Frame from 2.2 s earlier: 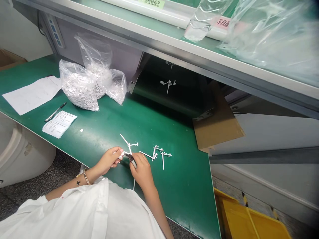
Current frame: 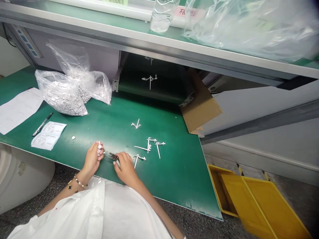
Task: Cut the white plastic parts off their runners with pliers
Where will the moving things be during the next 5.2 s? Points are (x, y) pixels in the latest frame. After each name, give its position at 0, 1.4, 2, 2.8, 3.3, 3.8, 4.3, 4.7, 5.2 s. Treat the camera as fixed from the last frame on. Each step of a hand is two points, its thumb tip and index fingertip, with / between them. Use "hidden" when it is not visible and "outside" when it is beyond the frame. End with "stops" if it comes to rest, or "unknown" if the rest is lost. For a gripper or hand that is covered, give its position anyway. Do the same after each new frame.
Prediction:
cutting pliers: (115, 158) (118, 151) stops
handful of small white plastic parts: (100, 149) (104, 158) (106, 156) (108, 154) (107, 155) (108, 155) stops
left hand: (103, 142)/(103, 145) (105, 150)/(106, 150) (106, 148)/(107, 148) (108, 148)/(109, 147) (107, 149)/(107, 147) (109, 150)/(110, 147) stops
right hand: (118, 160)/(116, 154) (115, 152)/(114, 153) (110, 158)/(107, 158) (108, 161)/(107, 162) (117, 155)/(121, 157) (111, 157)/(108, 157) (118, 150)/(119, 154) (112, 160)/(106, 160) (113, 156)/(111, 155)

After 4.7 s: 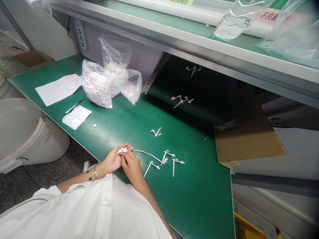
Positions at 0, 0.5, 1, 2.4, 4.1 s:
right hand: (124, 157)/(118, 155) (127, 153)/(125, 152) (138, 150)/(135, 153) (127, 156)/(122, 151) (136, 152)/(131, 147)

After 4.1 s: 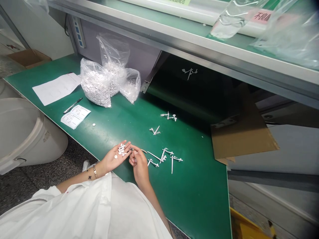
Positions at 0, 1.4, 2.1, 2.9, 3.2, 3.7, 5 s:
handful of small white plastic parts: (121, 150) (80, 101) (91, 95) (96, 100) (95, 103) (97, 102) (96, 105)
left hand: (122, 145)/(125, 140) (79, 96)/(82, 91) (93, 89)/(98, 84) (98, 95)/(102, 91) (98, 95)/(104, 92) (97, 98)/(103, 94) (98, 100)/(102, 94)
right hand: (135, 151)/(131, 146) (97, 77)/(94, 72) (89, 89)/(86, 86) (100, 86)/(98, 90) (95, 100)/(95, 102) (100, 94)/(100, 101) (99, 101)/(102, 105)

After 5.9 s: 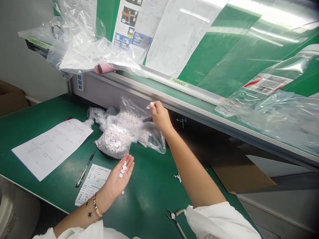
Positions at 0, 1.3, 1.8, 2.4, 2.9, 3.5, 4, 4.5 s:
cutting pliers: (176, 218) (176, 218) (176, 218) (176, 218) (183, 237) outside outside outside
white plastic runner: (179, 154) (179, 154) (179, 154) (179, 154) (179, 154) (181, 153) (167, 179) (170, 204)
left hand: (125, 161)/(126, 154) (119, 152)/(114, 164) (161, 121)/(163, 122) (177, 175)/(178, 173) (183, 187)/(182, 183) (183, 157)/(180, 154) (173, 186)/(165, 181) (179, 217)/(167, 202)
right hand: (150, 106)/(150, 109) (146, 172)/(141, 164) (164, 237)/(158, 226) outside/(197, 232) outside/(186, 228) outside outside outside

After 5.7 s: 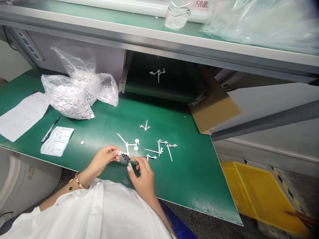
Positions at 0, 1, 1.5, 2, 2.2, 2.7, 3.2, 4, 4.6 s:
cutting pliers: (128, 160) (126, 165) (137, 169) (134, 168) (133, 168) (130, 165) (130, 163) (133, 167) (132, 164)
white plastic runner: (127, 144) (132, 152) (138, 140) (137, 143) (132, 143) (127, 157) (126, 155) (130, 162) (129, 162)
left hand: (120, 150)/(121, 151) (120, 156)/(119, 157) (126, 143)/(126, 144) (140, 135)/(139, 136) (133, 134)/(133, 137) (122, 146)/(124, 145) (119, 146)/(121, 145) (124, 151)/(126, 151) (123, 152)/(125, 152)
right hand: (131, 167)/(132, 160) (131, 170)/(130, 165) (137, 172)/(136, 167) (134, 174)/(133, 168) (134, 173)/(134, 167) (131, 169)/(131, 164) stops

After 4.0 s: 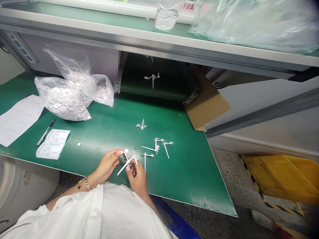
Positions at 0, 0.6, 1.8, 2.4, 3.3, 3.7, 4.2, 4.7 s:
cutting pliers: (131, 166) (130, 164) (128, 161) stops
white plastic runner: (127, 161) (126, 162) (125, 161) (117, 149) (119, 144) stops
few small white plastic caps: hidden hidden hidden hidden (120, 158) (118, 156) (115, 157) (110, 149)
left hand: (120, 151)/(124, 150) (120, 152)/(122, 152) (119, 160)/(123, 162) (120, 148)/(120, 149) (120, 150)/(120, 155) (119, 151)/(119, 152) (117, 153)/(118, 150) (111, 144)/(112, 142)

